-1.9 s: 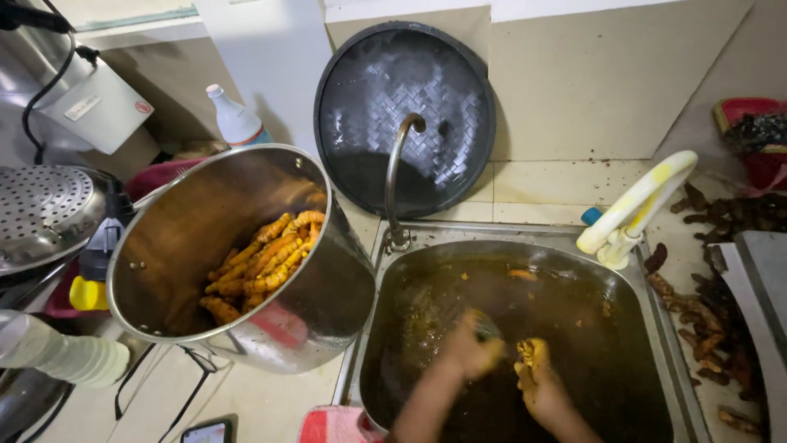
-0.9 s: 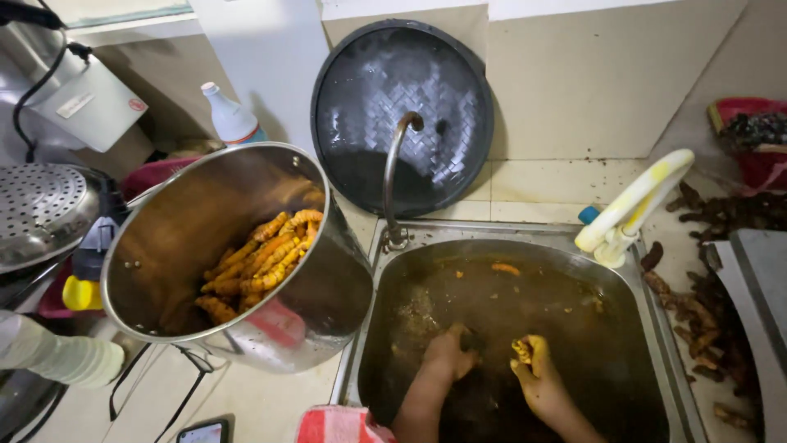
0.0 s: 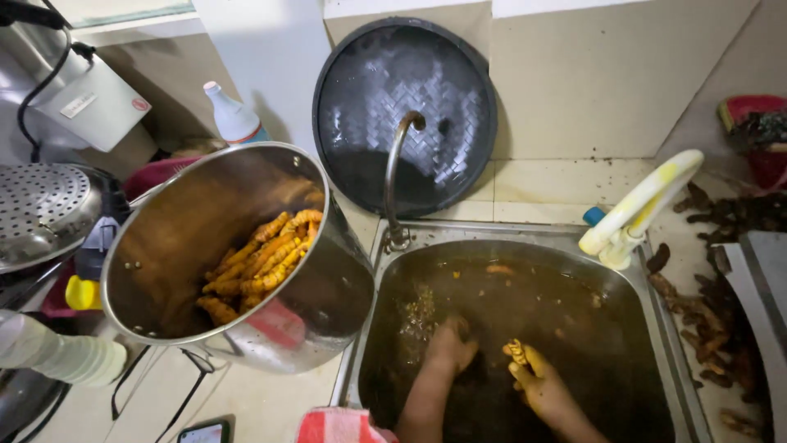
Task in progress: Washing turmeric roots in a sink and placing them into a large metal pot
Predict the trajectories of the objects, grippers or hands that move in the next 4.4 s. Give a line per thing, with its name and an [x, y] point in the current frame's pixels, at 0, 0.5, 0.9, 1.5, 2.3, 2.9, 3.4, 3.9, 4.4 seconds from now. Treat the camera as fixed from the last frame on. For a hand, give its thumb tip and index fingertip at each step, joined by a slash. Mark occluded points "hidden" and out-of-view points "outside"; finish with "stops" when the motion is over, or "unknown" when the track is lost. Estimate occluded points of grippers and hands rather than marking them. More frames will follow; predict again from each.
steel wool scrubber: [466, 333] [464, 333] [463, 333] [531, 338] [470, 328] [501, 303] [519, 330] [467, 317] [477, 296]
long ridged turmeric root: [516, 353] [517, 369] [516, 362] [521, 358] [527, 351] [528, 355] [527, 354] [528, 351] [511, 355]
left hand: [476, 337]/[462, 320] [511, 327]/[500, 322] [471, 342]/[456, 322] [531, 347]/[514, 333] [469, 350]/[464, 324] [507, 317]/[496, 304] [519, 344]/[506, 328] [482, 326]/[473, 311] [486, 301]/[468, 288]
right hand: [510, 362]/[506, 346] [506, 369]/[503, 357] [510, 365]/[510, 355] [521, 355]/[525, 346] [520, 353]/[523, 346] [515, 359]/[521, 345] [521, 368]/[522, 354] [518, 353]/[515, 333] [508, 381]/[504, 355]

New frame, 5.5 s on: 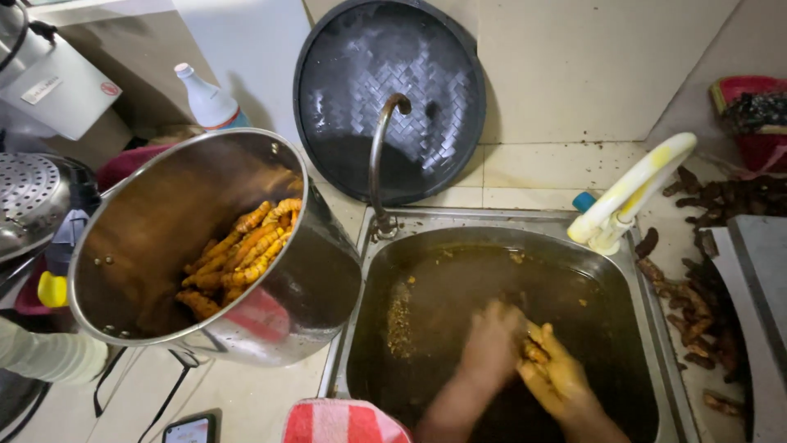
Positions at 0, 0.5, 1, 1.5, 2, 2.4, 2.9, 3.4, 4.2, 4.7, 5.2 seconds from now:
steel wool scrubber: hidden hidden [507, 325] [508, 339] [509, 352] [479, 327] [556, 349] [546, 348] [530, 345] hidden hidden
long ridged turmeric root: [534, 349] [529, 336] [534, 336] [539, 332] [544, 328] [550, 337] hidden hidden [540, 326] [542, 330] [544, 333]
left hand: [518, 335]/[519, 325] [482, 304]/[477, 286] [513, 332]/[508, 313] [549, 360]/[539, 340] [504, 339]/[503, 335] [490, 331]/[493, 320] [550, 342]/[538, 318] [537, 338]/[532, 327] [528, 355]/[528, 319] [541, 337]/[538, 323] [537, 340]/[536, 326]
right hand: [548, 327]/[513, 320] [539, 329]/[528, 310] [536, 331]/[526, 313] [546, 334]/[538, 325] [547, 328]/[539, 313] [549, 321]/[536, 309] [556, 327]/[538, 320] [538, 335]/[528, 330] [546, 324]/[533, 317] [546, 337]/[534, 321] [537, 335]/[531, 330]

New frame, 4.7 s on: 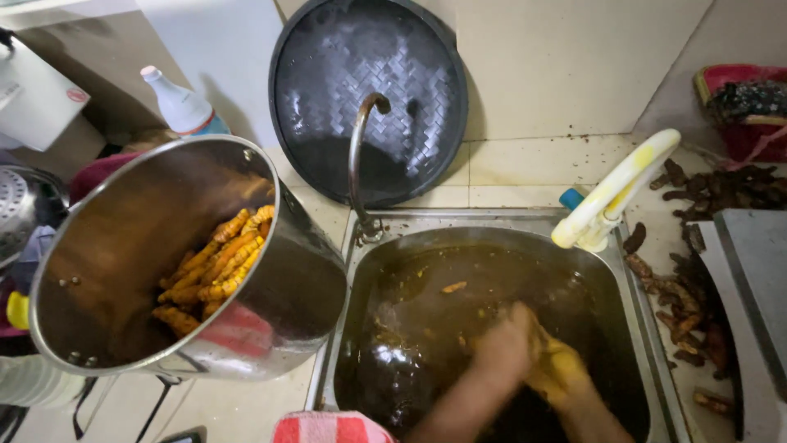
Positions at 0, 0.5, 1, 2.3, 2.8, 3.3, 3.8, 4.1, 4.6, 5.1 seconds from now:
long ridged turmeric root: [530, 331] [532, 335] [534, 339] [530, 359] [520, 346] [526, 352] [520, 349] [510, 342] [519, 334] [151, 221]
left hand: [529, 340]/[526, 326] [525, 343]/[524, 329] [442, 331]/[440, 309] [507, 339]/[510, 326] [462, 320]/[457, 306] [512, 315]/[501, 311] [446, 315]/[438, 302] [467, 329]/[462, 310] [415, 335]/[430, 313] [398, 357]/[391, 330]
right hand: [535, 337]/[524, 322] [527, 336]/[521, 331] [546, 316]/[521, 309] [521, 334]/[508, 323] [523, 325]/[504, 323] [526, 328]/[527, 319] [525, 328]/[506, 336] [510, 341]/[505, 328] [528, 341]/[516, 321] [209, 224]/[165, 155]

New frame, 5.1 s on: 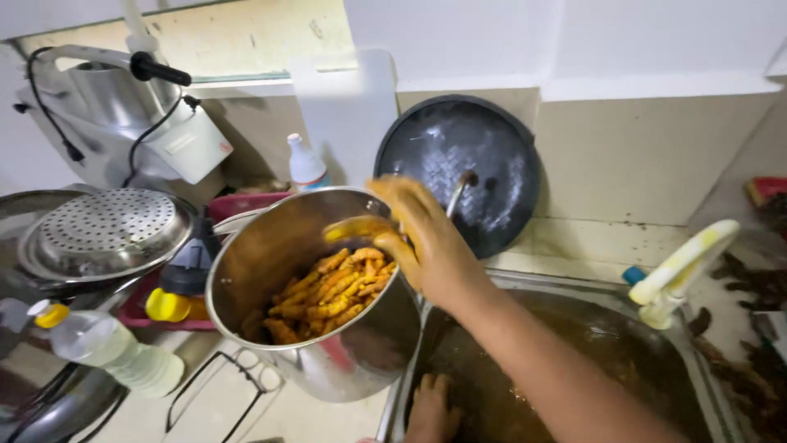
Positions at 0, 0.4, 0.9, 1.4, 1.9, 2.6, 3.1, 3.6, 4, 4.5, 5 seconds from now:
steel wool scrubber: hidden hidden [475, 362] [478, 370] [475, 369] [615, 389] [546, 400] [565, 396] stops
knobby turmeric root cluster: hidden hidden hidden outside [559, 414] [578, 440] [579, 415] [566, 419] stops
left hand: [455, 410]/[451, 380] [458, 408]/[458, 385] [456, 408]/[455, 390] [458, 407]/[453, 390] [455, 409]/[452, 390] [565, 429]/[564, 391] [514, 436]/[512, 420] [515, 399]/[519, 396] [515, 405]/[496, 387] [476, 426]/[481, 397] [515, 401]/[523, 406]
right hand: [386, 238]/[377, 186] [534, 374]/[527, 381] [529, 414]/[522, 409] [541, 414]/outside [564, 393]/[541, 413] [574, 395]/[560, 405] [592, 389]/[569, 408] [578, 391]/[558, 401] [570, 393]/[554, 402] [565, 396]/[550, 409] [562, 398]/[551, 411]

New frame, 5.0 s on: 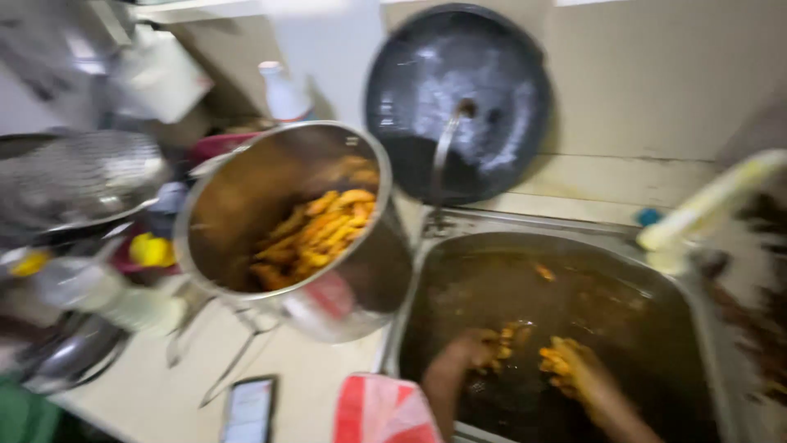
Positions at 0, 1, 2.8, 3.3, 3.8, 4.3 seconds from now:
handful of unscrubbed turmeric roots: hidden [533, 402] [539, 362] [540, 358] [504, 361] hidden
left hand: [511, 343]/[519, 347] [513, 342]/[494, 334] [519, 331]/[511, 343] [517, 328]/[518, 341] [515, 329]/[522, 349] [512, 356]/[499, 348]
right hand: [558, 341]/[545, 353] [578, 361]/[567, 386] [566, 340]/[538, 371] [583, 329]/[565, 339] [567, 365]/[572, 344] [498, 406]/[493, 395]

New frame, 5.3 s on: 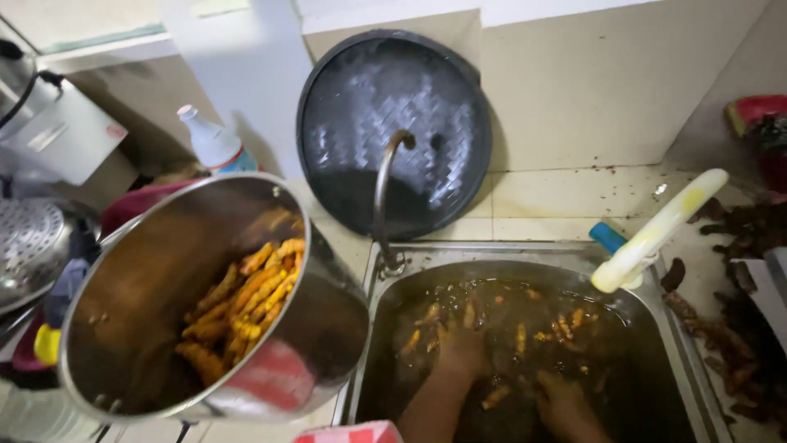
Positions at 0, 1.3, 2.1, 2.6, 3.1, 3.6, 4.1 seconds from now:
steel wool scrubber: hidden hidden hidden hidden [472, 379] [502, 389] [540, 403]
small slender turmeric root: hidden hidden [544, 391] [545, 381] [547, 371] [548, 384] [561, 377]
left hand: [484, 364]/[489, 328] [532, 419]/[537, 418] [539, 382]/[540, 371] [536, 380]/[524, 351] [471, 391]/[481, 371] [540, 386]/[540, 352] [546, 400]/[541, 388]
right hand: [534, 391]/[532, 382] [533, 366]/[521, 363] [538, 371]/[532, 369] [538, 364]/[523, 355] [550, 347]/[527, 344] [538, 369]/[524, 348] [562, 352]/[533, 344]

